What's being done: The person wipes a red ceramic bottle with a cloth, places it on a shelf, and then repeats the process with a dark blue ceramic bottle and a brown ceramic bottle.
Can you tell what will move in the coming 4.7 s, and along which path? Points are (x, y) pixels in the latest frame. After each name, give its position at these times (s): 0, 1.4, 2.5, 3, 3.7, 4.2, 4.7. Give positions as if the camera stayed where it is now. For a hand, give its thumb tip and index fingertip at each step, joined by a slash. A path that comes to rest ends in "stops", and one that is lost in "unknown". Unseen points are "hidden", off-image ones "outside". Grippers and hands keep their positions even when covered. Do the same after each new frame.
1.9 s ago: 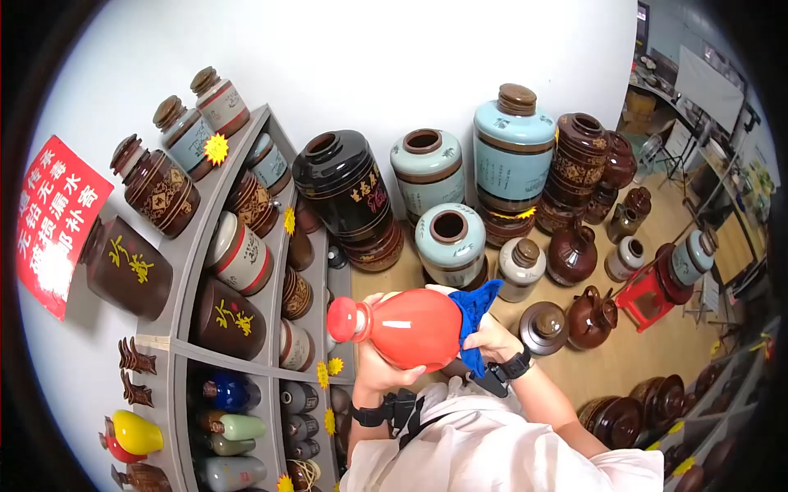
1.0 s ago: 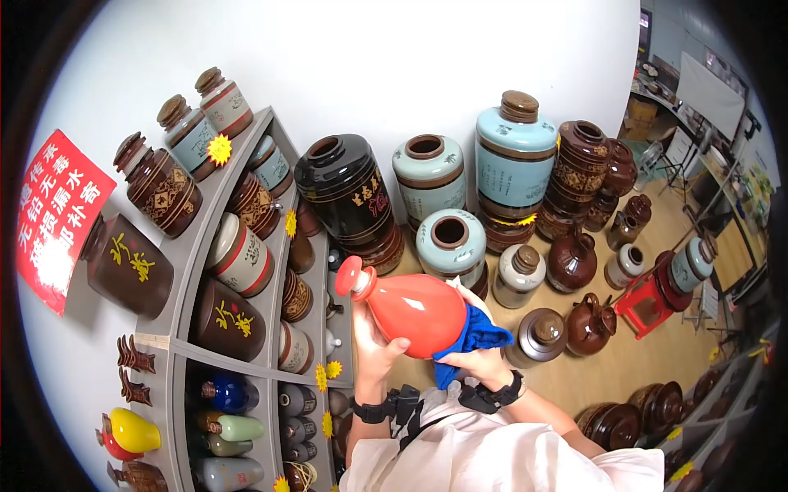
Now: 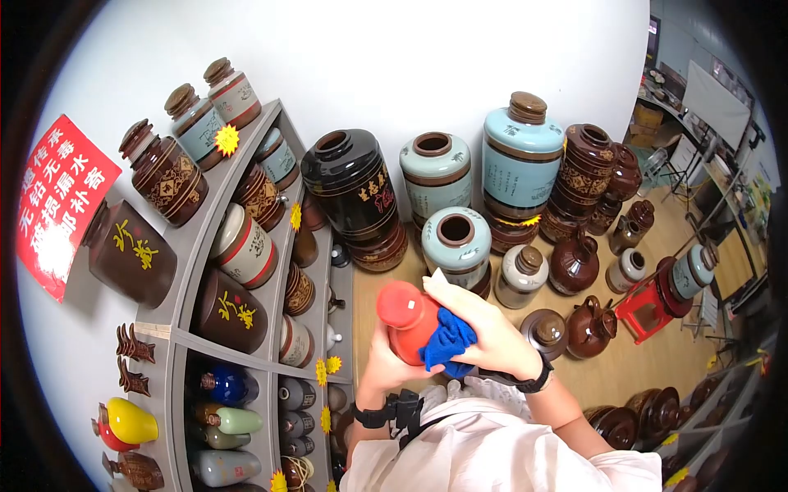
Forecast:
red ceramic bottle: (410, 323) (392, 336) (512, 300) (496, 302) (444, 329) (446, 324) (438, 327)
blue cloth: (448, 343) (404, 362) (566, 293) (528, 305) (481, 321) (461, 308) (467, 312)
left hand: (443, 369)/(403, 296) (437, 373)/(387, 318) (530, 338)/(491, 277) (511, 329)/(473, 285) (431, 320)/(431, 312) (422, 319)/(426, 311) (416, 324)/(414, 310)
right hand: (443, 354)/(432, 286) (400, 357)/(381, 327) (568, 275)/(544, 265) (521, 301)/(506, 293) (477, 301)/(456, 310) (463, 300)/(442, 305) (468, 306)/(450, 308)

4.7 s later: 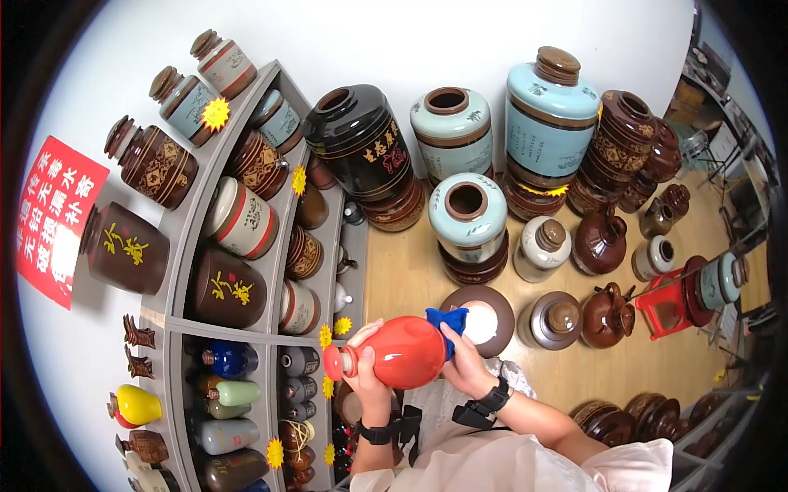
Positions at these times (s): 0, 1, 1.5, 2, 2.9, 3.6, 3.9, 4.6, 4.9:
red ceramic bottle: (398, 353) (408, 386) (419, 382) (426, 389) (415, 397) (421, 398) (427, 398) (416, 388) (412, 390)
blue cloth: (446, 326) (430, 369) (458, 344) (459, 340) (443, 364) (439, 379) (447, 363) (458, 353) (456, 356)
left hand: (370, 350)/(374, 328) (432, 387)/(411, 341) (424, 400)/(410, 346) (433, 404)/(429, 378) (439, 392)/(424, 353) (454, 402)/(437, 361) (453, 410)/(439, 367) (428, 388)/(417, 374) (422, 389)/(412, 377)
right hand: (447, 321)/(427, 317) (425, 370)/(409, 354) (453, 316)/(422, 337) (469, 307)/(430, 330) (442, 372)/(437, 332) (440, 384)/(418, 355) (440, 360)/(419, 350) (454, 336)/(440, 348) (454, 342)/(440, 349)

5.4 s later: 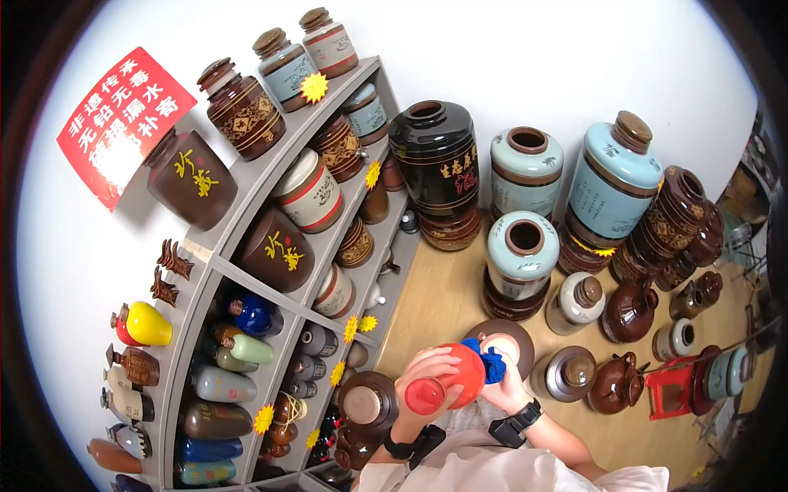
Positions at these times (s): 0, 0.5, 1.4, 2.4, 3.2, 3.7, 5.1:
red ceramic bottle: (451, 379) (438, 374) (443, 380) (431, 385) (445, 389) (453, 390) (439, 371)
blue cloth: (489, 363) (488, 371) (488, 378) (466, 370) (477, 364) (492, 373) (485, 361)
left hand: (463, 384)/(455, 369) (443, 372)/(436, 363) (450, 379)/(443, 369) (451, 378)/(444, 353) (460, 400)/(453, 373) (453, 391)/(459, 372) (423, 356)/(419, 347)
right hand: (495, 349)/(479, 351) (499, 352)/(480, 356) (492, 360)/(473, 363) (459, 400)/(460, 352) (482, 361)/(461, 349) (496, 364)/(466, 365) (493, 356)/(484, 343)

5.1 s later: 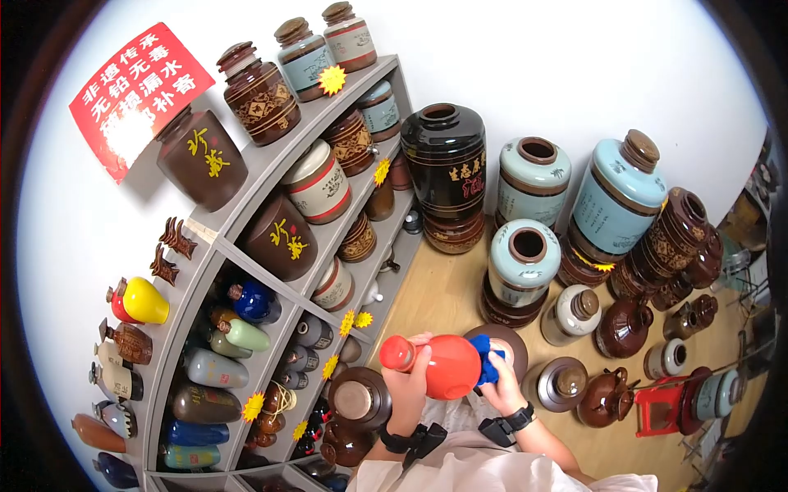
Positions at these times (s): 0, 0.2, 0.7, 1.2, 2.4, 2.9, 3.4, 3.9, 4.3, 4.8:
red ceramic bottle: (442, 365) (443, 367) (453, 383) (458, 391) (467, 389) (449, 367) (388, 395) (301, 420) (172, 449) (103, 453)
blue cloth: (485, 360) (494, 344) (475, 372) (489, 369) (499, 365) (487, 371) (438, 380) (343, 394) (258, 415) (262, 367)
left hand: (427, 350)/(424, 341) (439, 360)/(434, 347) (468, 378)/(472, 349) (477, 397)/(483, 367) (480, 400)/(484, 383) (458, 368)/(445, 342) (379, 407)/(355, 379) (275, 436)/(257, 419) (154, 454)/(143, 446) unknown
right hand: (493, 355)/(485, 343) (509, 350)/(501, 328) (462, 406)/(459, 355) (484, 400)/(456, 354) (494, 391)/(466, 347) (488, 358)/(455, 352) (426, 365)/(396, 368) (327, 385)/(312, 396) (251, 396)/(250, 404) (262, 345)/(257, 357)

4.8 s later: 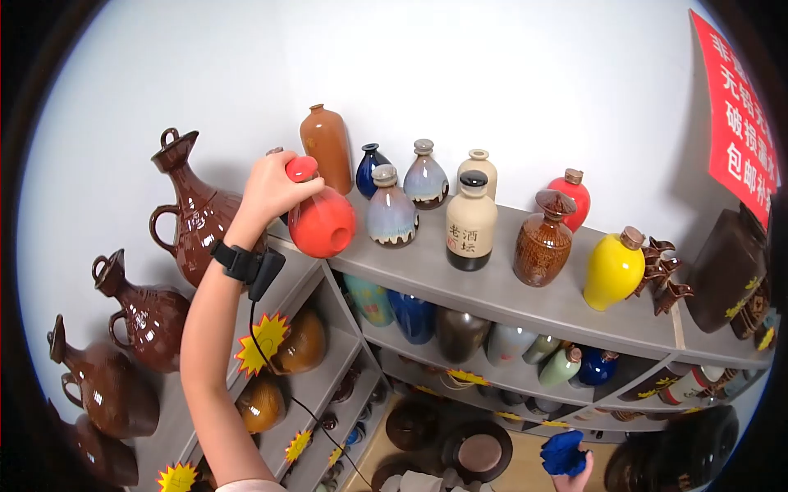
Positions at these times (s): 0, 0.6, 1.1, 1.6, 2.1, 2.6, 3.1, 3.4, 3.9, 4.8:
red ceramic bottle: (320, 216) (331, 204) (338, 203) (343, 209) stops
blue cloth: (563, 454) (559, 447) (558, 446) (552, 437) (554, 435) (558, 440) (559, 443) (559, 443) (563, 450) (569, 491)
dark blue ceramic bottle with flared mouth: (372, 172) (372, 172) (372, 172) (372, 172) (372, 172) (381, 171) (381, 169) (380, 171) (381, 146) (380, 56)
left hand: (314, 178)/(295, 175) (330, 174)/(315, 176) (336, 174)/(320, 177) (343, 176)/(321, 182) (359, 160)/(364, 146) (367, 164)/(368, 150) (369, 165)/(365, 152) (372, 165)/(373, 145) (370, 143)/(373, 125) (348, 72)/(361, 42)
right hand: (589, 454)/(574, 449) (584, 446)/(572, 444) (583, 444)/(569, 439) (576, 436)/(563, 431) (577, 436)/(565, 430) (581, 442)/(570, 436) (582, 446)/(572, 439) (582, 445)/(573, 439) (585, 452)/(575, 445) outside/(586, 485)

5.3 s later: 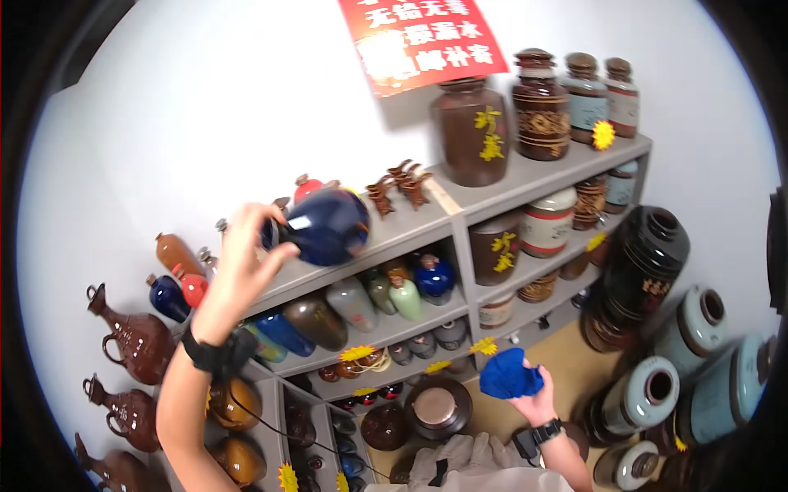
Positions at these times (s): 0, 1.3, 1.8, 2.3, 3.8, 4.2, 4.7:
blue cloth: (508, 375) (585, 417) (620, 380) (606, 393) (638, 417) (623, 365) (541, 314)
dark blue ceramic bottle with flared mouth: (323, 228) (582, 390) (574, 391) hidden (631, 381) (581, 349) (535, 323)
left hand: (291, 251)/(279, 221) (587, 376)/(586, 362) (591, 387)/(590, 373) (592, 413)/(602, 388) (625, 421)/(643, 342) (576, 373)/(577, 315) (525, 349)/(538, 298)
right hand: (540, 365)/(516, 355) (593, 397)/(565, 388) (626, 389)/(625, 365) (598, 404)/(603, 387) (648, 402)/(632, 381) (611, 371)/(625, 344) (524, 341)/(528, 305)

